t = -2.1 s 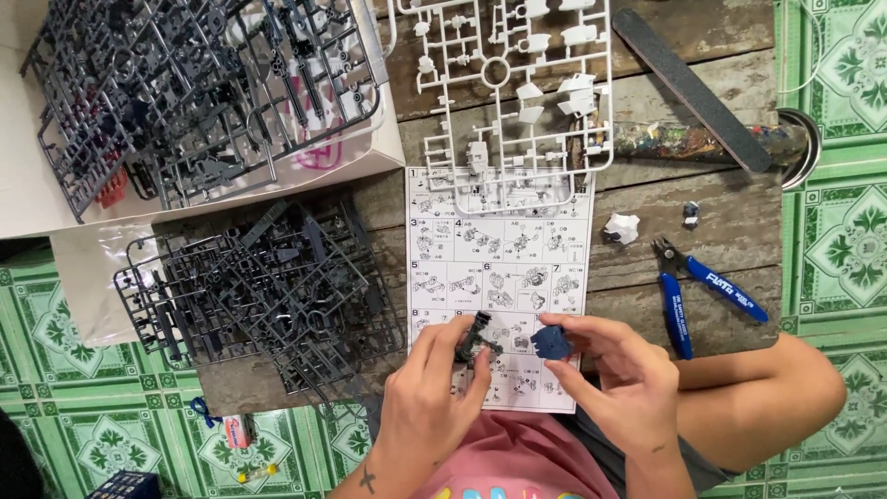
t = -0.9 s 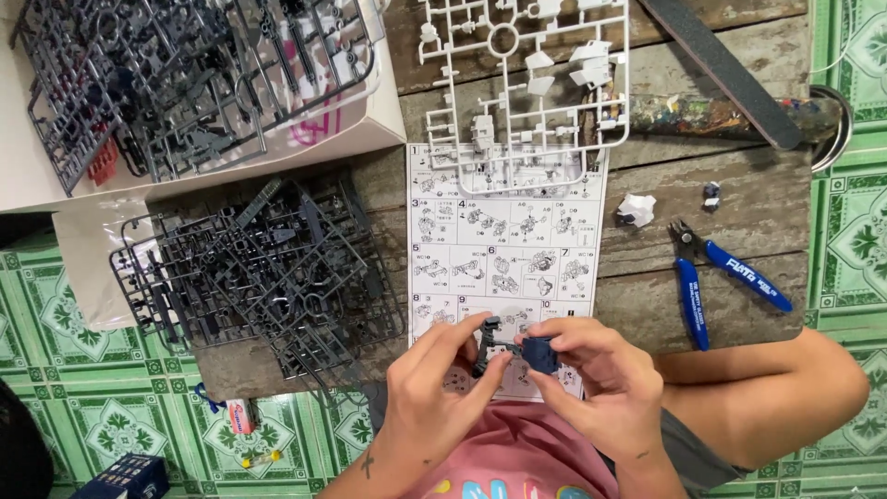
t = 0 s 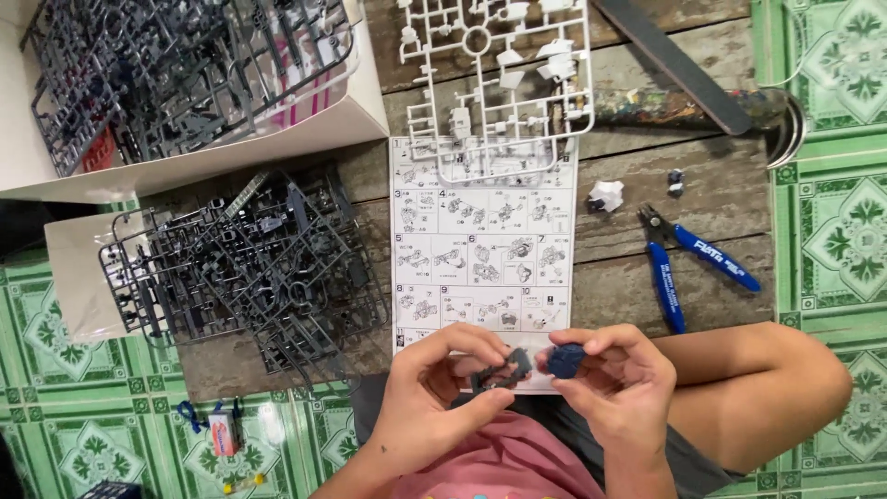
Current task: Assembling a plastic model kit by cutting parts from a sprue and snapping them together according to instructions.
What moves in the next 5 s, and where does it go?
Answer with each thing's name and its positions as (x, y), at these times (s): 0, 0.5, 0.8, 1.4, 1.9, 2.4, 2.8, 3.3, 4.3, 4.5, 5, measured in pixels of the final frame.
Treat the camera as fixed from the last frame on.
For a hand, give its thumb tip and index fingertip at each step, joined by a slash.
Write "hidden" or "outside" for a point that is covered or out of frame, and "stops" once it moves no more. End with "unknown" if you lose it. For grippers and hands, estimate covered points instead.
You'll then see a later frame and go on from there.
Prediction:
dark gray model frame piece: (502, 371) (506, 366) (518, 381) (527, 392) (497, 387) (503, 383) (529, 399) (532, 389) (514, 401) (521, 406) (522, 421)
navy blue model armor piece: (564, 360) (576, 379) (574, 381) (567, 402) (590, 418) (583, 408) (585, 413) (583, 402) (613, 406) (619, 407) (623, 411)
left hand: (509, 389)/(498, 364) (505, 377)/(503, 327) (515, 393)/(505, 374) (515, 401)/(501, 387) (478, 369)/(484, 365) (490, 386)/(494, 373) (526, 398)/(538, 375) (528, 396)/(540, 371) (533, 416)/(515, 399) (534, 422)/(521, 409) (499, 415)/(518, 419)
right hand: (556, 380)/(586, 354) (565, 387)/(604, 380) (568, 391)/(601, 384) (572, 424)/(585, 391) (600, 446)/(614, 403) (585, 424)/(599, 403) (572, 423)/(594, 396) (566, 406)/(580, 373) (610, 415)/(565, 409) (556, 436)/(557, 388) (551, 447)/(553, 427)

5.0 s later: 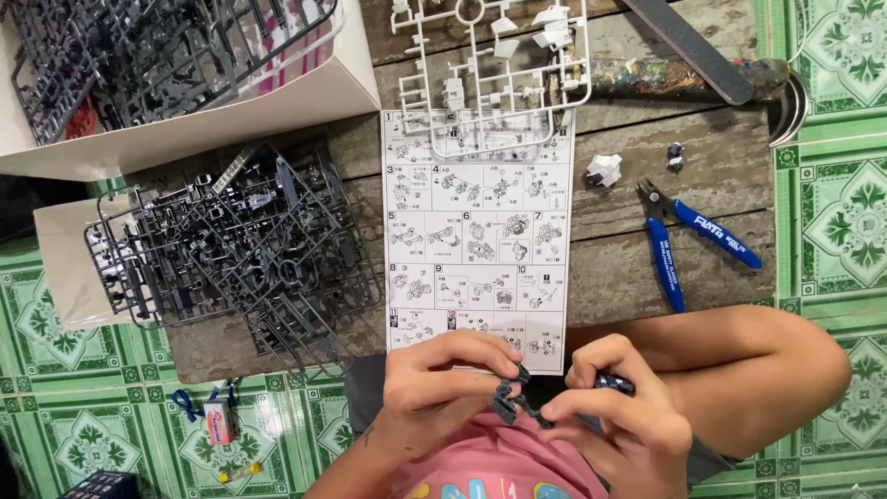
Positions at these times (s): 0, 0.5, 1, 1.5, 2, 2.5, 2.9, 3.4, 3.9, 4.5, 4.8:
dark gray model frame piece: (513, 396) (505, 386) (498, 381) (500, 382) (522, 401) (527, 400) (530, 400) (532, 401) (524, 389) (507, 376) (501, 351)
navy blue model armor piece: (615, 385) (600, 414) (582, 367) (573, 385) (544, 385) (537, 389) (538, 390) (541, 393) (533, 383) (517, 371) (512, 353)
left hand: (488, 388)/(508, 394) (503, 393)/(506, 386) (500, 390)/(498, 373) (500, 389)/(495, 376) (510, 406)/(504, 387) (499, 397)/(509, 387) (502, 401)/(512, 390) (505, 402)/(514, 391) (502, 382)/(508, 376) (489, 370)/(495, 368) (479, 349)/(485, 348)
right hand: (542, 423)/(545, 403) (516, 406)/(524, 401) (586, 383)/(604, 374) (566, 416)/(593, 379) (538, 402)/(562, 385) (543, 404)/(548, 388) (548, 403)/(552, 394) (543, 404)/(556, 397) (536, 401)/(550, 389) (519, 383)/(536, 378) (506, 380)/(528, 361)

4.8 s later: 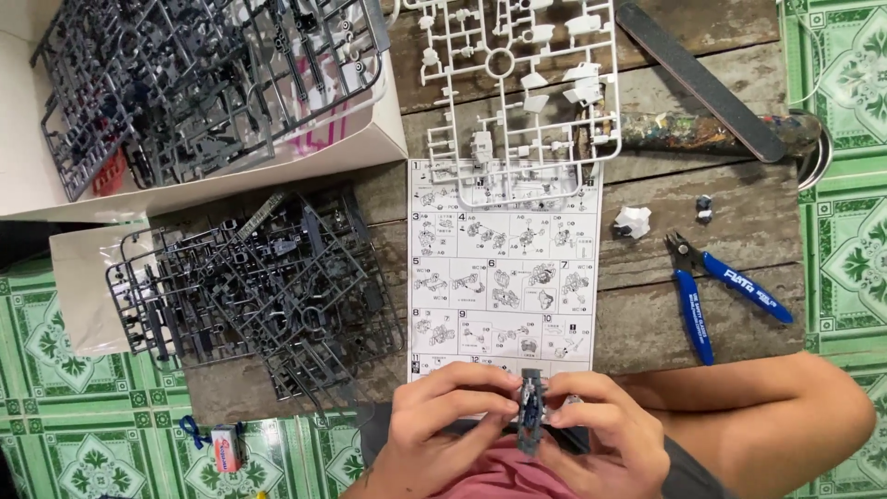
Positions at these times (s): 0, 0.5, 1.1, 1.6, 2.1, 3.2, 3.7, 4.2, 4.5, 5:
dark gray model frame piece: (529, 412) (519, 394) (534, 401) (534, 407) (534, 409) (551, 418) (546, 413) (546, 413) (547, 415) (550, 419)
navy blue model armor piece: (536, 406) (570, 386) (581, 402) (593, 399) (569, 420) (569, 389) (580, 410) (566, 420) (563, 416) (587, 415)
left hand: (507, 408)/(512, 407) (505, 392)/(497, 381) (503, 408)/(516, 402) (509, 408)/(519, 408) (515, 411)/(510, 410) (544, 448)/(533, 434) (538, 428)/(526, 418) (539, 428)/(528, 424) stops
right hand: (531, 435)/(554, 416) (577, 398)/(573, 366) (593, 417)/(587, 380) (610, 411)/(584, 376) (571, 439)/(584, 415) (561, 408)/(574, 379) (567, 442)/(593, 397) (556, 446)/(575, 405) (568, 433)/(575, 396) (583, 427)/(597, 395)

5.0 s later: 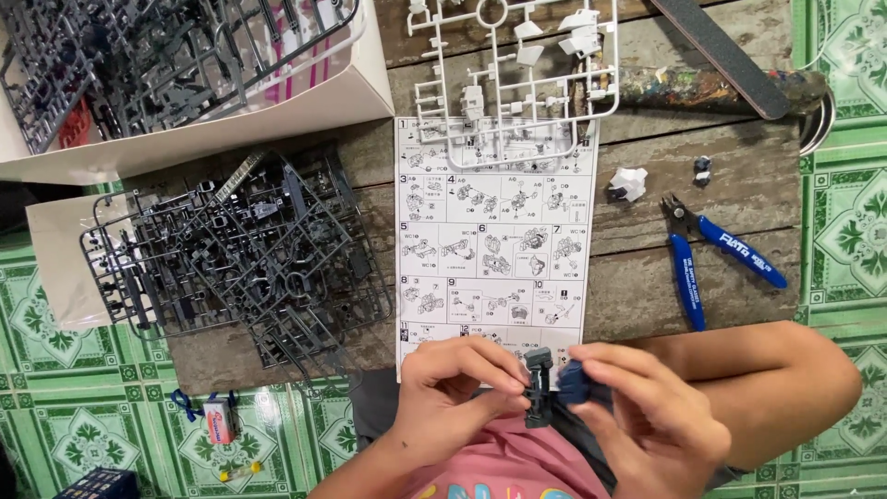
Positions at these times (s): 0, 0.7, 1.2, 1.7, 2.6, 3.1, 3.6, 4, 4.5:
navy blue model armor piece: (575, 383) (565, 401) (558, 403) (559, 398) (561, 390) stops
right hand: (571, 395)/(586, 363) (565, 411)/(581, 387) (556, 415)/(573, 388) (559, 410)/(574, 385) (561, 396)/(570, 373) (558, 405)/(570, 378) (566, 402)/(583, 378) (559, 397)/(571, 378) (562, 393)/(571, 372)

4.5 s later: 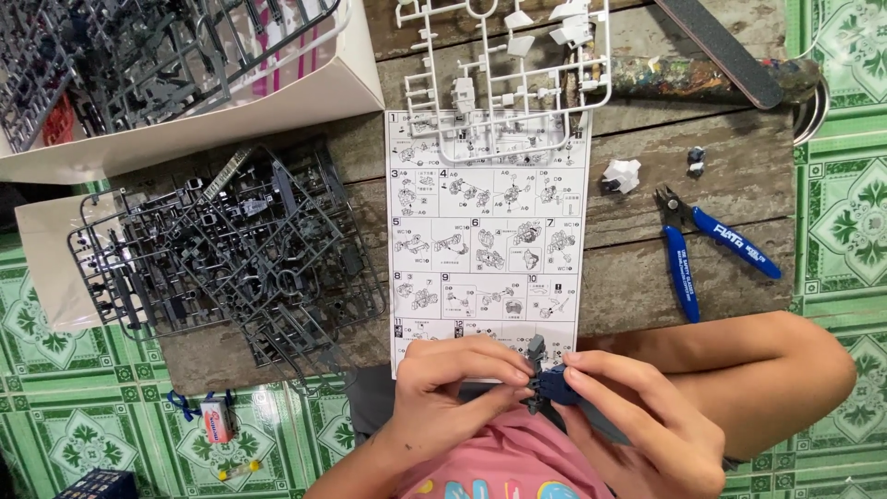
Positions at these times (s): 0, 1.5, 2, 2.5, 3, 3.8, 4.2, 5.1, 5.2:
dark gray model frame piece: (535, 374) (535, 380) (535, 391) (465, 371) (459, 353) (462, 348) (463, 351) (473, 330) (475, 332)
navy blue model armor piece: (557, 385) (555, 394) (580, 403) (586, 325) (550, 283) (543, 271) (543, 274) (550, 272) (550, 272)
left hand: (530, 388)/(523, 380) (530, 398)/(519, 389) (524, 400)/(513, 390) (462, 379)/(459, 344) (459, 368)/(440, 337) (462, 358)/(450, 322) (460, 362)/(446, 333) (471, 335)/(453, 312) (474, 338)/(450, 321)
right hand: (559, 389)/(567, 368) (560, 396)/(559, 380) (572, 415)/(594, 388) (580, 330)/(586, 305) (545, 292)/(551, 268) (541, 287)/(540, 266) (541, 291)/(540, 268) (550, 288)/(553, 266) (550, 286)/(553, 264)

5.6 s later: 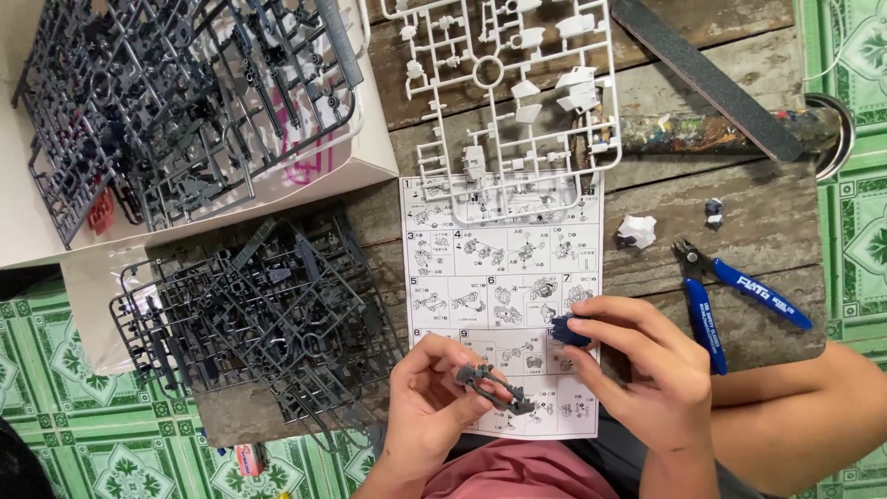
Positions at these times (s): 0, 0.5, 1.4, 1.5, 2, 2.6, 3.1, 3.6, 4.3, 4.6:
navy blue model armor piece: (570, 330) (572, 335) (582, 334) (582, 335) (580, 337) (581, 339) (585, 338) (581, 344) (578, 347) (584, 371)
right hand: (568, 347)/(574, 326) (569, 347)/(579, 318) (575, 345)/(588, 319) (575, 346)/(587, 321) (575, 345)/(588, 322) (570, 348)/(587, 330) (587, 355)/(599, 322) (579, 355)/(596, 346) (580, 353)/(593, 352) (579, 388)/(598, 357)

